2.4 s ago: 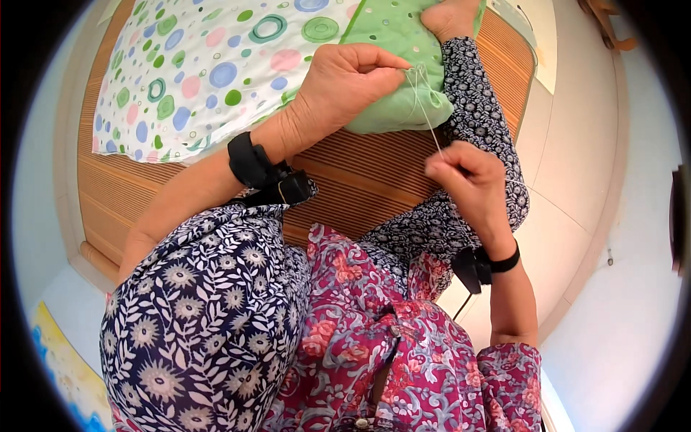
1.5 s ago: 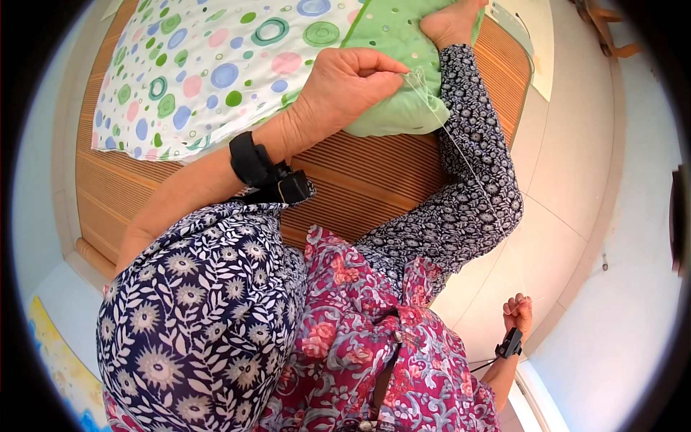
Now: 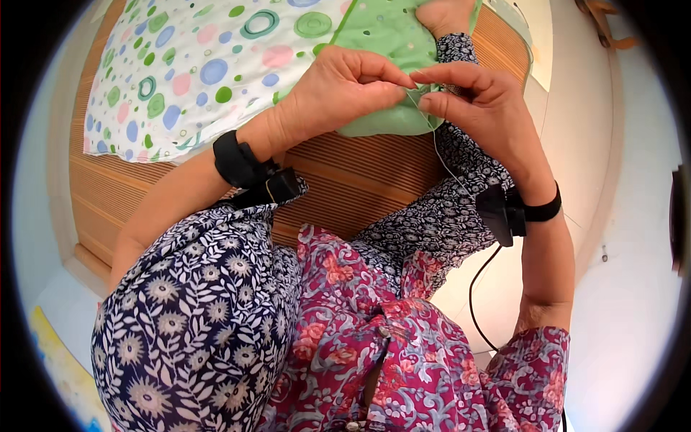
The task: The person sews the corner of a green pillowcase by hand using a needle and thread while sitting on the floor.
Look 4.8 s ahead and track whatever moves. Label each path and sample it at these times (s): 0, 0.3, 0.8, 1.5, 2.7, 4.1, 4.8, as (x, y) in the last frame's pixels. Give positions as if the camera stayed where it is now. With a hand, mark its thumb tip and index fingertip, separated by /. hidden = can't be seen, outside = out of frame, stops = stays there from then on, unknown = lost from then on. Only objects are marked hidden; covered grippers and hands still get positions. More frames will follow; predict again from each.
sewing needle with white thread: hidden hidden hidden hidden (531, 94) hidden (526, 123)
left hand: (398, 91)/(409, 87) (404, 96)/(408, 98) (405, 100)/(408, 104) (403, 100)/(408, 98) (318, 108)/(329, 75) (239, 130)/(250, 99) (345, 121)/(346, 106)
right hand: (431, 99)/(423, 78) (432, 95)/(429, 97) (452, 87)/(434, 74) (418, 102)/(426, 94) (469, 93)/(474, 93) (470, 118)/(473, 117) (466, 122)/(473, 127)

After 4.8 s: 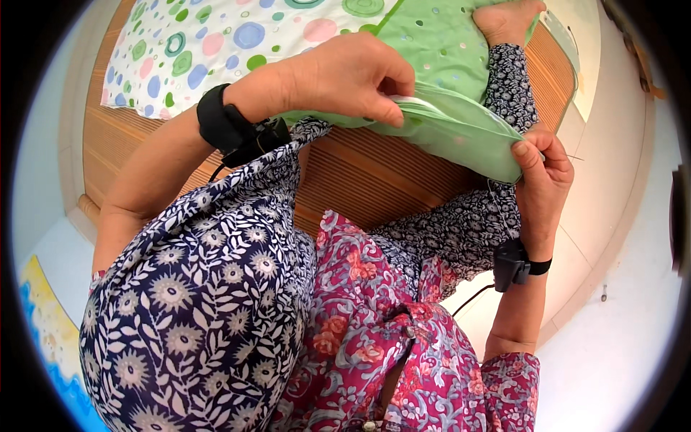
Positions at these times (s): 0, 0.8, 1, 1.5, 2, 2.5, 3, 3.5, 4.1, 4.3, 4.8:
green and white dotted pillow: (322, 35) (320, 37) (319, 38) (318, 37) (312, 29) (316, 26) (377, 48) (381, 32) (384, 57) (399, 42) (388, 52)
sewing needle with white thread: (572, 158) (577, 165) (576, 167) (581, 172) (581, 178) (582, 181) (580, 176) hidden hidden hidden (583, 187)
left hand: (392, 112)/(396, 97) (400, 105)/(400, 96) (400, 113)/(400, 102) (389, 112)/(386, 109) (381, 93)/(375, 90) (376, 96)/(383, 96) (396, 84)/(406, 102) (392, 100)/(407, 120) unknown
right hand: (515, 141)/(520, 148) (516, 147)/(522, 151) (515, 146)/(521, 150) (520, 148)/(525, 152) (521, 152)/(526, 156) (521, 152)/(527, 154) (527, 151)/(530, 152) (519, 145)/(520, 144) (518, 128)/(518, 127) (527, 135)/(527, 134) (541, 163)/(541, 166)

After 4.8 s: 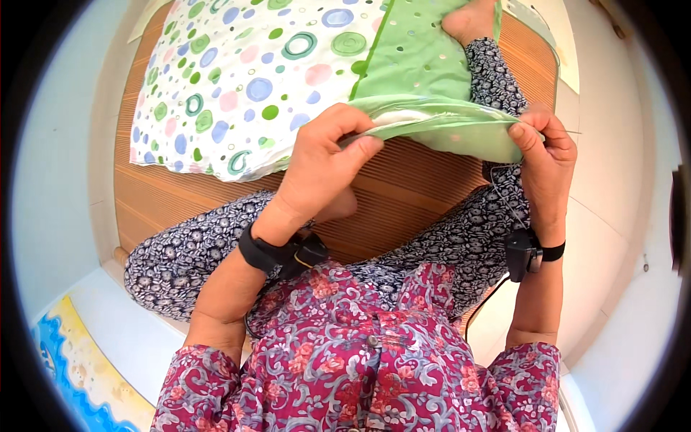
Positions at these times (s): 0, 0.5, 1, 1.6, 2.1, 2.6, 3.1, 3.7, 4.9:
green and white dotted pillow: (322, 71) (325, 64) (322, 73) (319, 75) (328, 74) (333, 74) (341, 73) (345, 75) (340, 79)
sewing needle with white thread: (569, 133) (585, 131) (589, 147) (593, 159) (590, 163) (589, 180) (590, 181) (590, 178) (595, 176)
left hand: (376, 143)/(373, 131) (374, 117)/(378, 117) (395, 173)/(391, 154) (394, 168)/(389, 153) (394, 152)/(396, 147) (441, 145)/(438, 139) (444, 135)/(457, 133) (435, 139)/(454, 139) (438, 168)/(449, 151)
right hand: (512, 126)/(516, 129) (531, 124)/(534, 125) (535, 135)/(537, 134) (536, 143)/(538, 147) (531, 153)/(535, 153) (525, 166)/(532, 161) (523, 167)/(529, 163) (525, 169)/(531, 165) (530, 164)/(535, 159)

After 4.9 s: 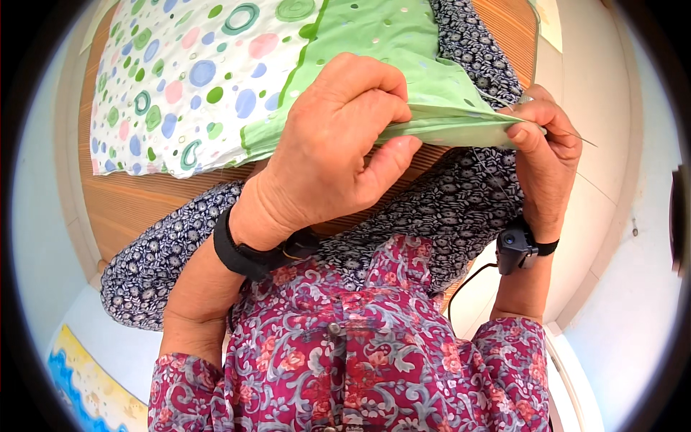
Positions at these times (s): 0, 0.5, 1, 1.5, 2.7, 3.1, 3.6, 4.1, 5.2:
left hand: (392, 135)/(403, 114) (400, 131)/(403, 117) (406, 127)/(416, 122) (418, 137)/(410, 114) (413, 156)/(426, 135) (405, 146)/(427, 125) (402, 124)/(413, 112) (402, 105)/(410, 91) (410, 97)/(434, 95)

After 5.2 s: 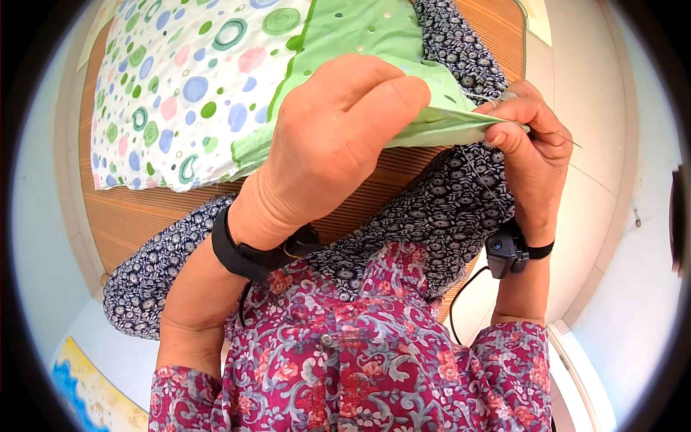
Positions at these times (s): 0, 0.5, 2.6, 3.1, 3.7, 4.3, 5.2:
left hand: (387, 101)/(410, 97) (366, 112)/(392, 108) (349, 117)/(353, 114) (365, 121)/(375, 116) (369, 132)/(380, 132) (381, 149)/(375, 138) (382, 140)/(378, 134)
right hand: (480, 127)/(486, 120) (487, 120)/(492, 116) (486, 121)/(492, 114) (492, 114)/(496, 113) (491, 114)/(495, 112) (494, 115)/(496, 112) (497, 116)/(498, 111)

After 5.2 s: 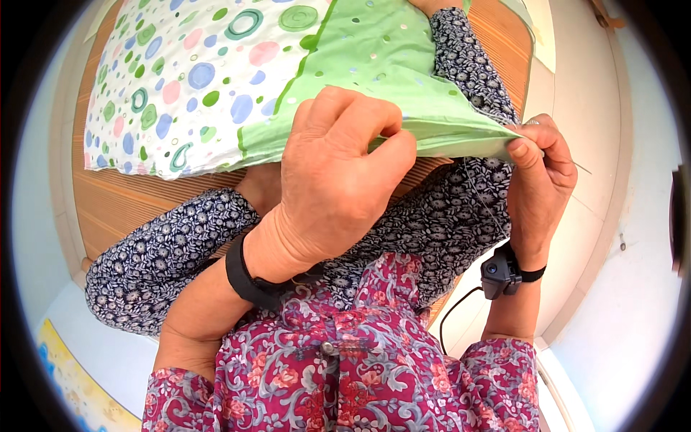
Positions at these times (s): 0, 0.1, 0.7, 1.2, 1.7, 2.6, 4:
sewing needle with white thread: (579, 165) (579, 165) (579, 167) (581, 165) (581, 165) (585, 179) (566, 177)
left hand: (398, 151)/(397, 144) (401, 156)/(399, 146) (388, 143)/(400, 137) (391, 144)/(403, 138) (399, 141)/(396, 134) (392, 125)/(410, 111) (400, 142)/(413, 129)
right hand: (507, 140)/(508, 135) (509, 139)/(510, 134) (507, 140)/(510, 135) (511, 139)/(512, 135) (511, 140)/(511, 135) (517, 150)/(518, 144) (496, 196)/(505, 185)

